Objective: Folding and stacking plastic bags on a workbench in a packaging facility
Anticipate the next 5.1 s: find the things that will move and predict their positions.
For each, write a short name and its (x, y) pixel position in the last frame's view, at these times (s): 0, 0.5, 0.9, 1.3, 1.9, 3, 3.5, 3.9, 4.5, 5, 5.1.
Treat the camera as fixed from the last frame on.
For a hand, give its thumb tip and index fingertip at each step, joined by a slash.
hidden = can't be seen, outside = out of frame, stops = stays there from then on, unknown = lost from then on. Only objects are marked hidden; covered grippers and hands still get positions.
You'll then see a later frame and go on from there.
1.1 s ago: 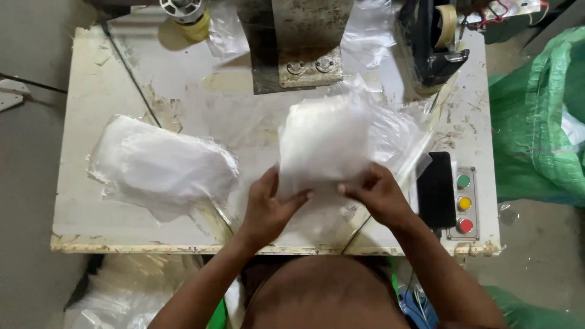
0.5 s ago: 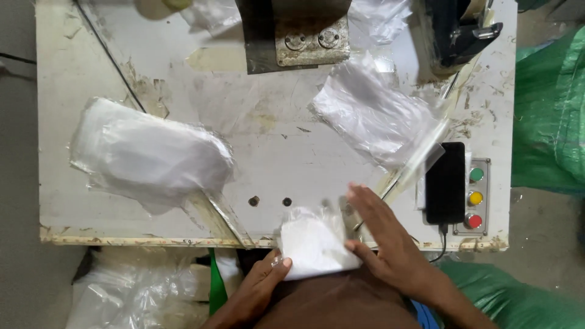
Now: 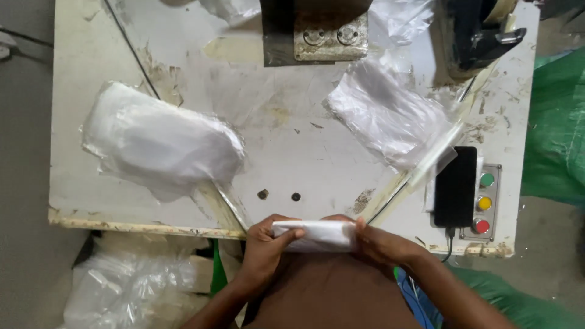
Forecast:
bundle of clear plastic bags: (314, 236) (329, 183) (349, 184) (331, 166) (327, 185) (318, 181) (317, 180) (318, 180) (328, 223) (329, 196) (326, 196)
left hand: (304, 234)/(302, 227) (302, 192)/(305, 182) (234, 179)/(227, 178) (203, 172)/(212, 171) (283, 212)/(277, 189) (323, 200)/(312, 162) (319, 191)/(314, 155) (315, 192)/(297, 153) (326, 208)/(323, 205) (330, 190)/(335, 173) (324, 184)/(335, 180)
right hand: (342, 232)/(316, 228) (333, 205)/(335, 185) (335, 203)/(339, 183) (316, 188)/(321, 170) (346, 202)/(333, 179) (336, 170)/(340, 185) (308, 206)/(316, 166) (328, 188)/(334, 161) (339, 208)/(336, 206) (342, 187)/(341, 179) (376, 163)/(373, 141)

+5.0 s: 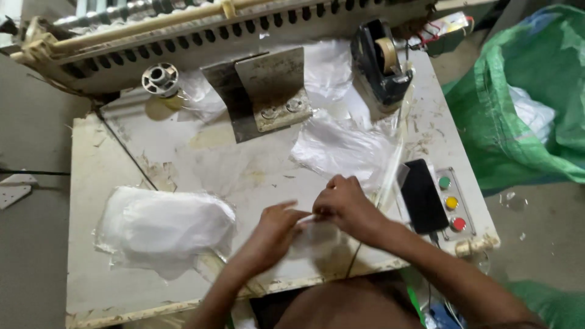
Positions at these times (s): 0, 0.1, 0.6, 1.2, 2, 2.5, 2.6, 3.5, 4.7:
bundle of clear plastic bags: (315, 236) (309, 234) (314, 217) (330, 218) (341, 244) stops
bundle of crinkled clear plastic bags: (343, 151) (343, 151) (343, 151) (343, 151) (334, 153) (325, 145) (314, 151) (310, 290) (317, 232)
left hand: (307, 227)/(307, 211) (292, 220)/(302, 215) (304, 242)/(315, 230) (340, 241)/(340, 229) (307, 183)/(306, 177) (320, 167)/(301, 165) (310, 203)/(297, 183) (287, 291)/(295, 303) (215, 237)/(201, 222)
right hand: (314, 221)/(313, 215) (329, 192)/(323, 177) (390, 64)/(388, 75) (350, 203)/(349, 194) (342, 162)/(354, 133) (335, 153)/(330, 137) (337, 194)/(329, 173) (326, 296)/(306, 286) (304, 244)/(302, 228)

